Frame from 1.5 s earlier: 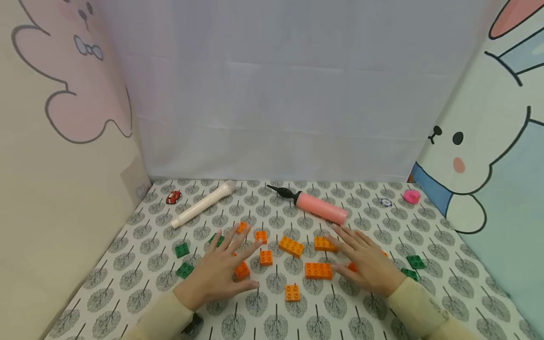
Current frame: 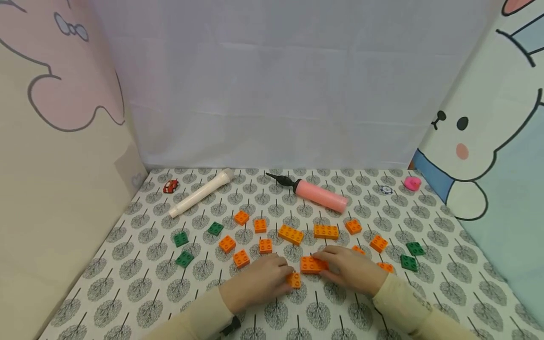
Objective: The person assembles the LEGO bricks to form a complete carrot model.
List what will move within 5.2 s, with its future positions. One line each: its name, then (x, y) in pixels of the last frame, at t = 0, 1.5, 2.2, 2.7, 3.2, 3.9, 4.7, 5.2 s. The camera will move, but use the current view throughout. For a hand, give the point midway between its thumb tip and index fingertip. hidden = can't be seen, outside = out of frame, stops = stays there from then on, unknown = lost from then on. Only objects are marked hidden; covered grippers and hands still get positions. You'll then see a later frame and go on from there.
long dark orange brick: (314, 265) (292, 279) (293, 278) (293, 278) stops
long yellow-orange brick: (326, 231) (326, 231) (321, 230) (324, 231) (324, 231) (323, 252) (307, 276) (307, 275)
right hand: (314, 267) (292, 281) (314, 230) (323, 228) (322, 232) (322, 254) (306, 277) (307, 276)

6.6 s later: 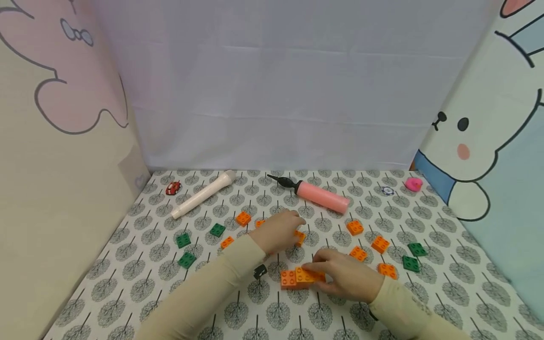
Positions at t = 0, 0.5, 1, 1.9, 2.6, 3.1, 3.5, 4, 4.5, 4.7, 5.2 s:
long yellow-orange brick: (298, 238) (299, 239) (298, 239) (278, 269) (282, 275) stops
left hand: (299, 232) (293, 236) (292, 239) (282, 268) (286, 276) stops
right hand: (306, 277) (306, 278) (306, 277) (307, 277) (307, 277) (307, 277) (306, 277) (321, 268) (373, 273) (377, 279) (378, 277)

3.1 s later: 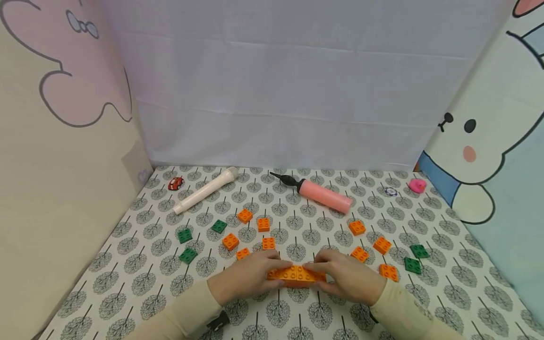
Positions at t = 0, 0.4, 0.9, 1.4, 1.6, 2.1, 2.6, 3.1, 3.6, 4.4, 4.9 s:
small orange square brick: (388, 273) (388, 273) (388, 273) (387, 273) (387, 274) (388, 273) (376, 268) (333, 267) (318, 271) stops
right hand: (308, 276) (307, 276) (322, 268) (374, 274) (378, 280) (380, 278) (371, 269) (329, 269) (313, 273) stops

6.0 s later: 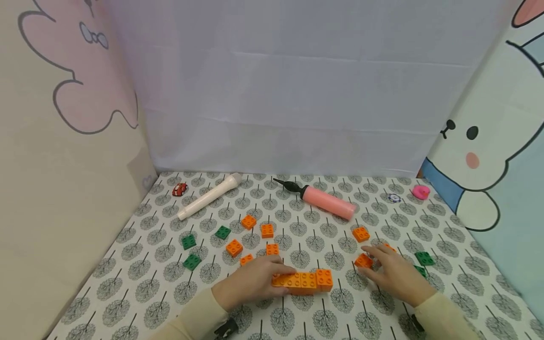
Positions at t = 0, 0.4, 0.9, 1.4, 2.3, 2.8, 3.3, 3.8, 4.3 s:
small orange square brick: (363, 262) (363, 262) (354, 259) (323, 261) (309, 276) stops
left hand: (293, 283) (293, 283) (293, 283) (293, 283) (292, 282) (292, 282) (291, 282) (259, 265) (256, 264)
right hand: (356, 259) (359, 266) (351, 258) (321, 262) (307, 277) stops

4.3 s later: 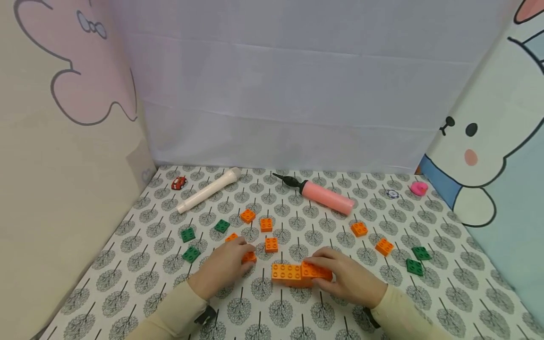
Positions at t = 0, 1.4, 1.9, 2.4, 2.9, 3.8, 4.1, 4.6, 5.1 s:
small orange square brick: (249, 258) (294, 268) stops
small orange square brick: (271, 245) (271, 245) (271, 245) (271, 245) (271, 245) (274, 250) (277, 263) (280, 266) (279, 267)
left hand: (255, 257) (298, 267) (297, 269) (285, 246) (276, 244) (277, 248) (280, 261) (281, 265) (284, 271)

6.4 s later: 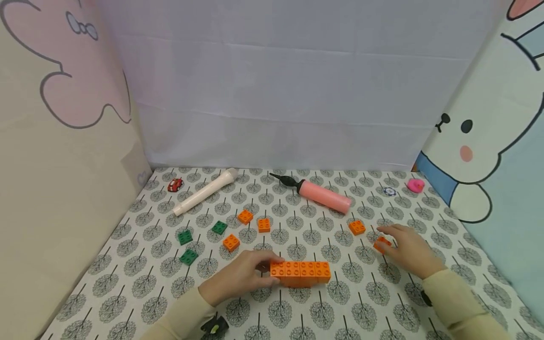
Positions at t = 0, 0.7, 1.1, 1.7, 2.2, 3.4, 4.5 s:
small orange square brick: (382, 245) (378, 240) (353, 244) (319, 265) stops
right hand: (373, 237) (373, 241) (351, 245) (315, 267) (313, 269) (333, 230) (351, 224)

